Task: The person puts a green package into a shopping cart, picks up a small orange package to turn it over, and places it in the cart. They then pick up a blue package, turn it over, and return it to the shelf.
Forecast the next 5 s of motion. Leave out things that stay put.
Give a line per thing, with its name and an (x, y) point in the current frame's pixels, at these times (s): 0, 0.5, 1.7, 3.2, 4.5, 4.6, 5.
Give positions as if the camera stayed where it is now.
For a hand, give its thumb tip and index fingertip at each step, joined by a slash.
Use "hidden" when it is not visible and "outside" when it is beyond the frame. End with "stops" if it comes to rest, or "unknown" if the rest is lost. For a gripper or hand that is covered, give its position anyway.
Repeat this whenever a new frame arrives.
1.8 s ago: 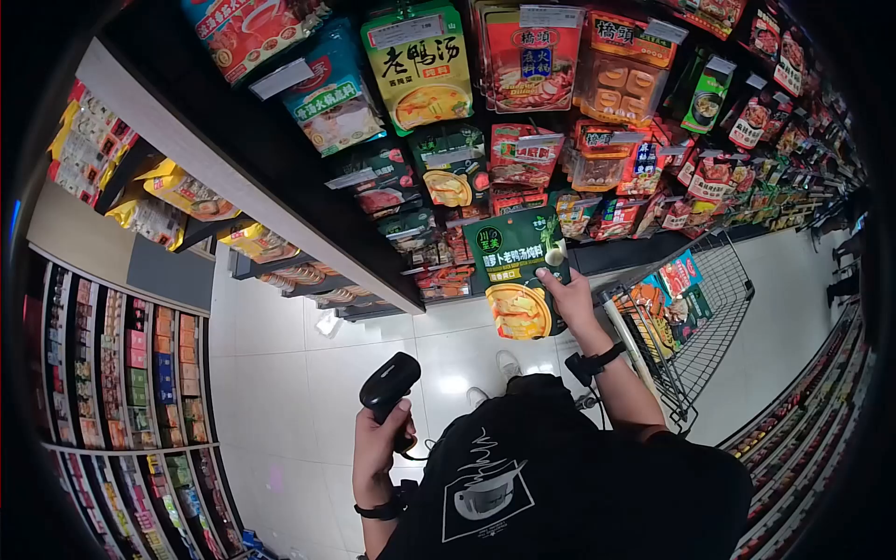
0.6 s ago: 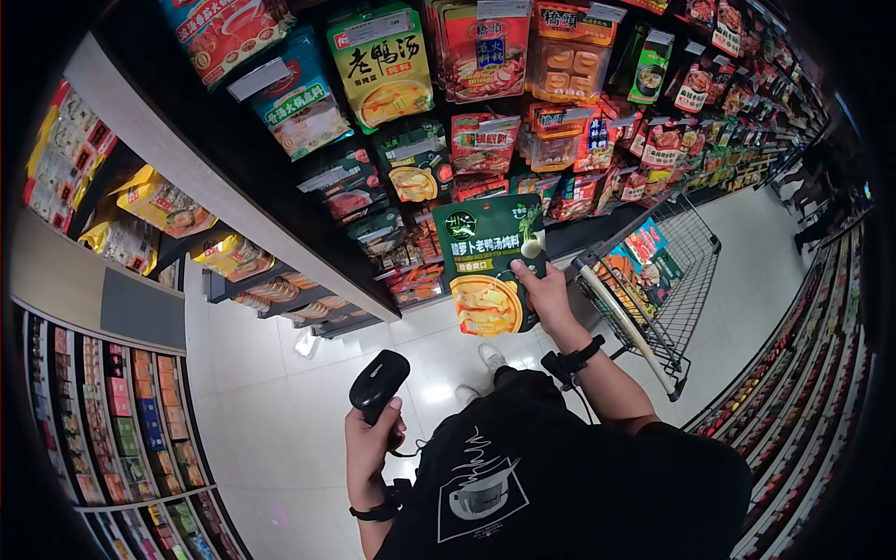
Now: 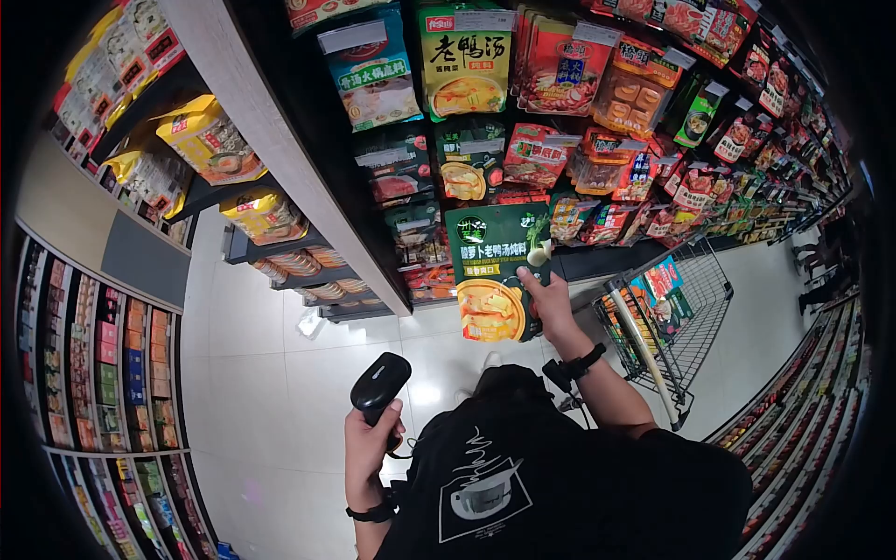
dark green soup seasoning pouch: (498, 272) (485, 292) (496, 228) (477, 191) (467, 164) stops
black handheld barcode scanner: (379, 385) (386, 393) (372, 336) (392, 204) (360, 228) (355, 230) (343, 232)
left hand: (398, 403)/(397, 404) (404, 409)/(404, 410) (388, 351)/(387, 356) (399, 216)/(392, 224) (367, 240)/(361, 249) (360, 244)/(355, 252) (345, 248)/(342, 253)
right hand: (521, 270)/(526, 281) (507, 290)/(513, 298) (515, 225)/(519, 236) (497, 190)/(499, 192) (488, 177)/(507, 174) (476, 189)/(493, 185) (482, 187)/(492, 187)

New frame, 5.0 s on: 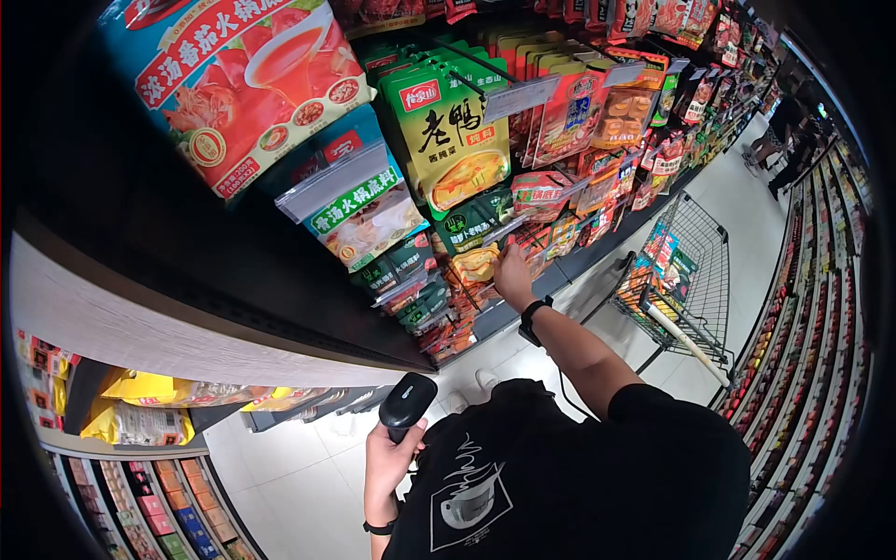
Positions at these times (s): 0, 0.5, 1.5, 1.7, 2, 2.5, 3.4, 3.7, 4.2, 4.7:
black handheld barcode scanner: (407, 403) (433, 400) (643, 436) (667, 442) (669, 444) (688, 395) (681, 301) (681, 284) (673, 285) (672, 294)
left hand: (423, 421)/(419, 424) (441, 424)/(436, 419) (638, 456)/(631, 451) (664, 462)/(655, 455) (667, 464)/(658, 458) (688, 413)/(680, 407) (689, 316)/(678, 316) (692, 297)/(681, 298) (688, 294)/(680, 303) (687, 299)/(680, 310)
right hand: (496, 258)/(505, 253) (565, 352)/(566, 353) (591, 505)/(589, 504) (615, 503)/(612, 502) (636, 475)/(632, 474) (629, 478)/(625, 481) (743, 312)/(739, 311) (710, 280)/(707, 280) (661, 275)/(662, 275) (644, 285)/(646, 289)

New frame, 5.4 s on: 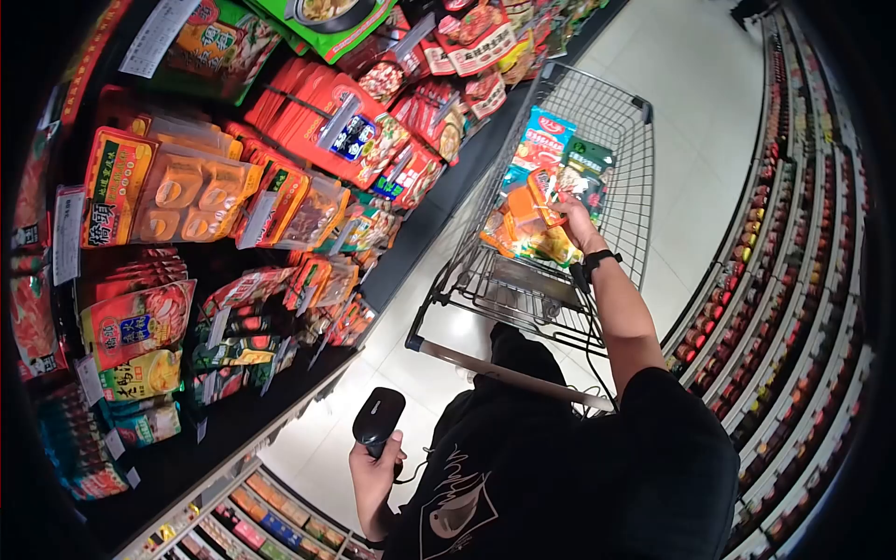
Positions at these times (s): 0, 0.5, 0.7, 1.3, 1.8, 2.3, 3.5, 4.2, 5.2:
black handheld barcode scanner: (378, 417) (377, 447) (374, 470) (369, 512) (366, 524) (358, 525) (372, 517) (366, 507) (411, 479)
small orange hotpot base package: (536, 200) (572, 235) (571, 263) (478, 386) (385, 451) (375, 456) (556, 374) (577, 369) (558, 375)
wire shopping cart: (557, 217) (557, 217) (557, 217) (557, 217) (557, 217) (557, 217) (559, 202) (575, 198) (575, 207)
left hand: (398, 433)/(395, 435) (398, 465)/(392, 458) (393, 486)/(390, 478) (383, 524)/(382, 516) (380, 534)/(380, 528) (373, 533)/(374, 527) (386, 528)/(384, 521) (383, 518)/(380, 512) (425, 498)/(420, 487)
right hand: (552, 203)/(547, 192) (592, 224)/(587, 212) (599, 247)/(588, 232) (500, 372)/(500, 339) (394, 433)/(391, 406) (378, 445)/(379, 416) (585, 357)/(595, 351) (599, 351)/(607, 343) (586, 362)/(592, 358)

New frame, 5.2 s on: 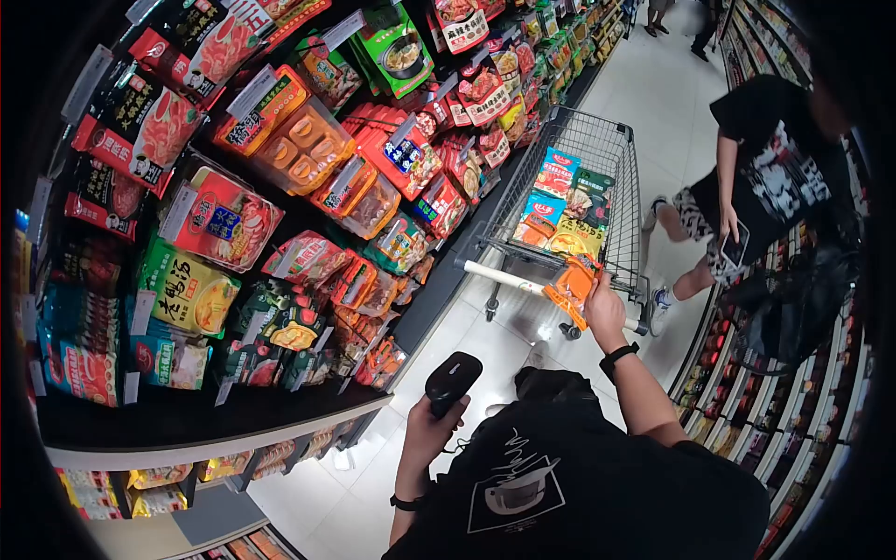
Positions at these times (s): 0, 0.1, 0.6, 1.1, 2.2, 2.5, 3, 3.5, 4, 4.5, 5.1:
black handheld barcode scanner: (452, 381) (451, 385) (429, 384) (442, 323) (441, 342) (437, 330) (495, 284) (575, 249) (606, 241) (604, 204) (619, 130)
small orange hotpot base package: (574, 288) (573, 283) (586, 237) (584, 206) (565, 212) (570, 216) (632, 231) (662, 259) (659, 252) (651, 210) (660, 157)
wire shopping cart: (571, 213) (574, 208) (578, 180) (571, 153) (569, 155) (584, 147) (615, 158) (641, 179) (646, 182) (642, 144) (636, 102)
left hand: (467, 401)/(461, 397) (466, 404)/(460, 401) (446, 400)/(442, 399) (457, 340)/(450, 342) (459, 355)/(451, 357) (457, 346)/(449, 348) (506, 302)/(497, 303) (583, 267)/(571, 266) (613, 256)/(599, 255) (610, 220)/(600, 219) (625, 138)/(616, 144)
right hand: (596, 282)/(601, 283) (593, 276)/(599, 277) (608, 226)/(601, 223) (605, 197)/(599, 199) (583, 200)/(585, 198) (590, 203)/(593, 208) (648, 219)/(651, 226) (679, 250)/(681, 258) (677, 244)/(678, 252) (670, 204)/(673, 212) (673, 149)/(674, 156)

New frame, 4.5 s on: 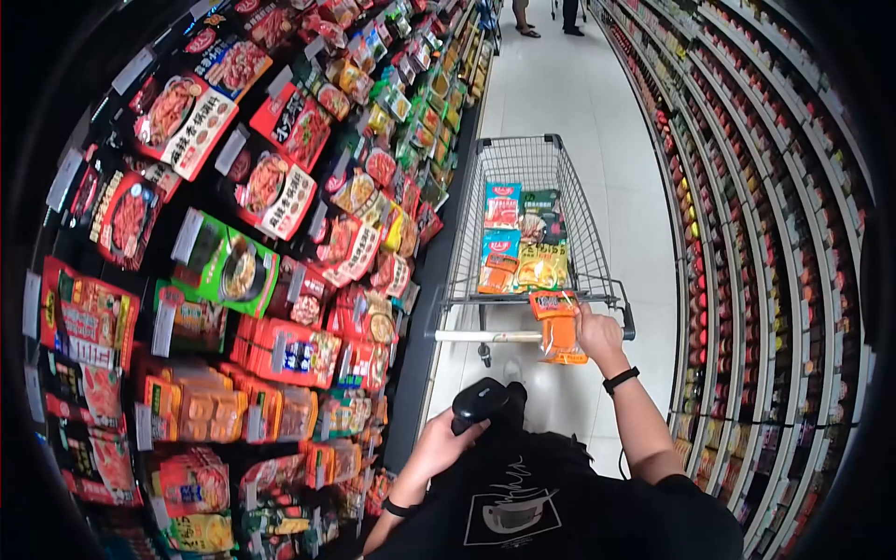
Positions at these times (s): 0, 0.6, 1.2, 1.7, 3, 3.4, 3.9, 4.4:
black handheld barcode scanner: (479, 402) (478, 278) (549, 191) (597, 146) (556, 65) (562, 38) (560, 32) (527, 21)
small orange hotpot base package: (559, 326) (556, 239) (564, 171) (589, 134) (611, 75) (606, 64) (596, 48) (553, 38)
wire shopping cart: (528, 238) (508, 168) (538, 118) (552, 96) (561, 56) (564, 39) (561, 27) (544, 15)
left hand: (487, 424)/(479, 419) (485, 296)/(480, 299) (564, 199)/(555, 210) (614, 148)/(607, 159) (566, 63)/(559, 72) (572, 34)/(569, 44) (570, 29)/(567, 37) (535, 19)/(533, 25)
right hand: (580, 310)/(587, 313) (568, 222)/(574, 225) (578, 162)/(583, 165) (602, 123)/(603, 127) (612, 65)/(614, 69) (607, 54)/(609, 58) (596, 39)/(599, 43) (554, 28)/(557, 32)

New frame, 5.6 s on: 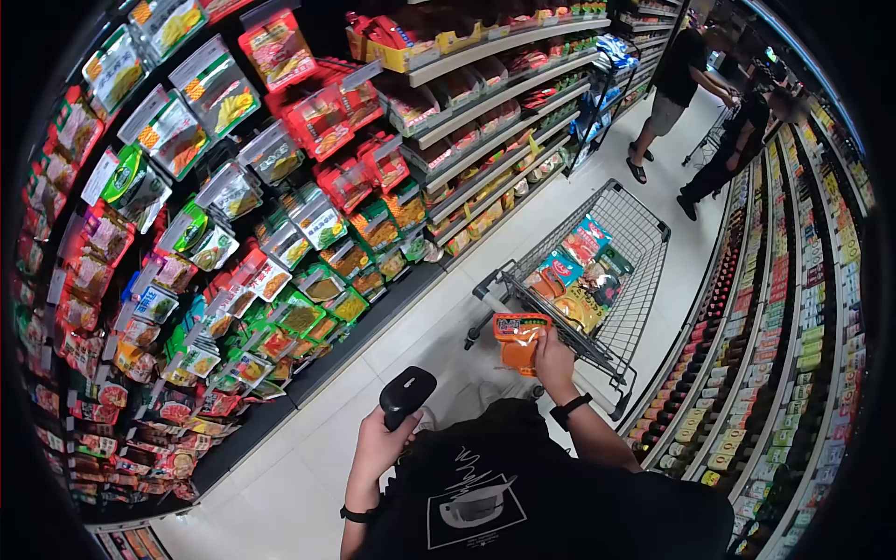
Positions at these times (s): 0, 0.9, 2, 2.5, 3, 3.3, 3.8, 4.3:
black handheld barcode scanner: (406, 395) (410, 406) (405, 402) (409, 384) (397, 393) (399, 401) (364, 436) (283, 473)
wire shopping cart: (591, 280) (596, 277) (591, 276) (592, 276) (580, 282) (576, 275) (570, 287) (560, 294)
left hand: (418, 416)/(411, 413) (423, 428)/(417, 426) (417, 424)/(410, 419) (420, 409)/(413, 403) (406, 413)/(401, 412) (411, 421)/(407, 416) (378, 453)/(372, 442) (290, 487)/(295, 477)
right hand: (541, 330)/(545, 335) (545, 322)/(547, 328) (546, 325)/(548, 331) (545, 324)/(548, 331) (543, 320)/(547, 322) (542, 322)/(546, 325) (541, 321)/(549, 314) (540, 320)/(550, 306)

